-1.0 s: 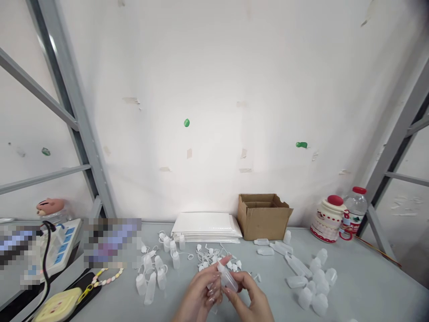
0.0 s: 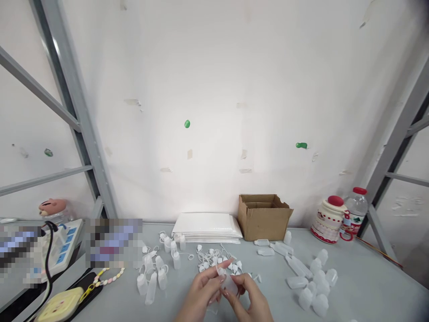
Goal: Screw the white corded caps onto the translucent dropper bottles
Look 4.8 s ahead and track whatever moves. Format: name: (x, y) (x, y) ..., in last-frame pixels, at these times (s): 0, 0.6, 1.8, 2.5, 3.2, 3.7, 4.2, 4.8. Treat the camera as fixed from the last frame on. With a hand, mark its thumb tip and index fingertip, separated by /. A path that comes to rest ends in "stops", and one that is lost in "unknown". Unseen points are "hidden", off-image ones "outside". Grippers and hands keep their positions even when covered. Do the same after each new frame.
left hand: (226, 273)/(232, 263) (223, 269)/(232, 267) (219, 269)/(230, 267) (221, 265)/(231, 265) (222, 272)/(231, 266) (220, 267)/(230, 263) (219, 268)/(229, 269) (219, 264)/(229, 267)
right hand: (226, 288)/(228, 286) (230, 286)/(230, 287) (231, 282)/(231, 296) (226, 284)/(228, 289) (228, 284)/(230, 290) (227, 288)/(231, 287) (226, 286)/(230, 296) (229, 284)/(229, 301)

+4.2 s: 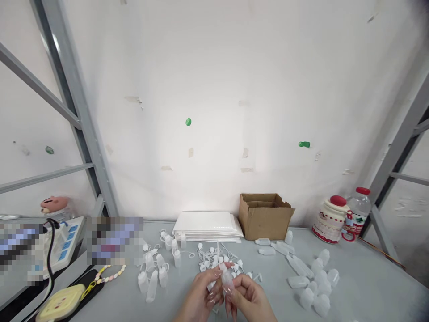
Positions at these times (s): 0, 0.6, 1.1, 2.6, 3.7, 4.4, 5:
right hand: (227, 285)/(231, 295) (230, 283)/(230, 300) (240, 277)/(226, 297) (228, 279)/(225, 295) (234, 277)/(226, 294) stops

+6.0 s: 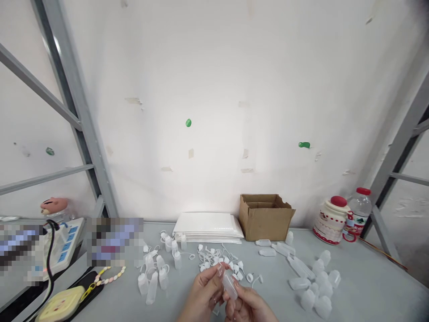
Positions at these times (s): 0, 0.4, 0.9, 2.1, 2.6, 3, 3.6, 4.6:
translucent dropper bottle: (230, 286) (229, 285) (227, 277) (232, 282) (230, 286) (230, 285) (225, 288) (225, 287)
left hand: (221, 267)/(231, 271) (227, 269)/(234, 270) (207, 260)/(211, 249) (221, 269)/(232, 265) (222, 269)/(232, 273) (222, 274)/(231, 271) (227, 275)/(231, 266) (219, 276)/(233, 273)
right hand: (235, 278)/(223, 300) (236, 279)/(224, 297) (233, 278)/(223, 286) (228, 288)/(233, 284) (237, 288)/(231, 285) (235, 288)/(232, 284) (222, 297)/(220, 285) (222, 295)/(226, 300)

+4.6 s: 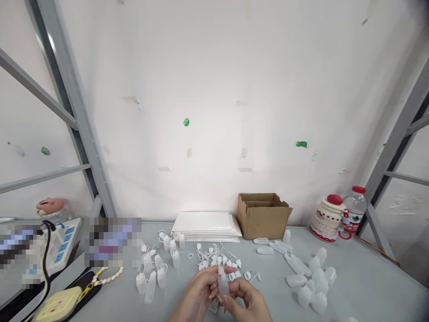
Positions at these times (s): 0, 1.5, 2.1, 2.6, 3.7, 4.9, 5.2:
translucent dropper bottle: (223, 285) (223, 285) (223, 287) (225, 290) (225, 282) (226, 289) (224, 298)
white corded cap: (221, 271) (221, 271) (219, 273) (221, 278) (219, 272) (220, 273) (214, 282)
left hand: (217, 275)/(231, 271) (227, 288)/(233, 274) (208, 257)/(209, 243) (219, 265)/(221, 253) (217, 261)/(216, 258) (211, 255)/(218, 253) (210, 252)/(218, 248)
right hand: (220, 293)/(224, 298) (220, 294)/(225, 300) (220, 294)/(224, 295) (230, 295)/(233, 305) (226, 281)/(223, 286) (230, 281)/(221, 302) (227, 283)/(219, 312)

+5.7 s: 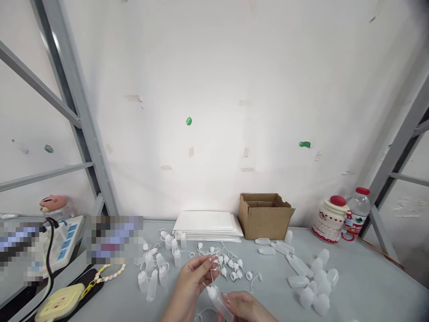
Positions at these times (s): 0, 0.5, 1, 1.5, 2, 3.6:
translucent dropper bottle: (222, 306) (226, 285) (230, 280) stops
white corded cap: (212, 292) (216, 275) (220, 269) stops
left hand: (215, 258)/(214, 258) (205, 253)/(207, 249) (211, 253)/(211, 255) (214, 257)/(218, 258) (213, 256)/(215, 256) (207, 253)/(207, 249)
right hand: (223, 291)/(219, 321) (224, 286)/(226, 292) (228, 282)/(228, 290) (228, 283)/(228, 286) stops

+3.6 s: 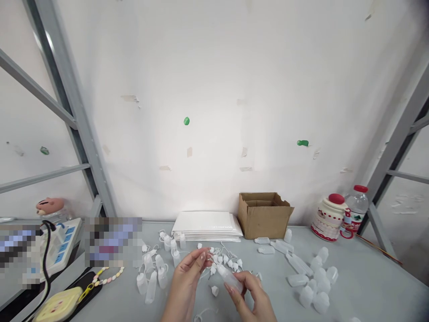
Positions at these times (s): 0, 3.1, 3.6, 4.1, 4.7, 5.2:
translucent dropper bottle: (231, 280) hidden hidden hidden (235, 276) (237, 271)
white corded cap: (221, 270) (221, 274) (220, 277) (220, 277) (225, 267) (227, 261)
left hand: (206, 253)/(206, 250) (212, 257)/(213, 257) (209, 260)/(211, 256) (210, 258)/(211, 257) (211, 253)/(209, 261) (215, 256)/(215, 267)

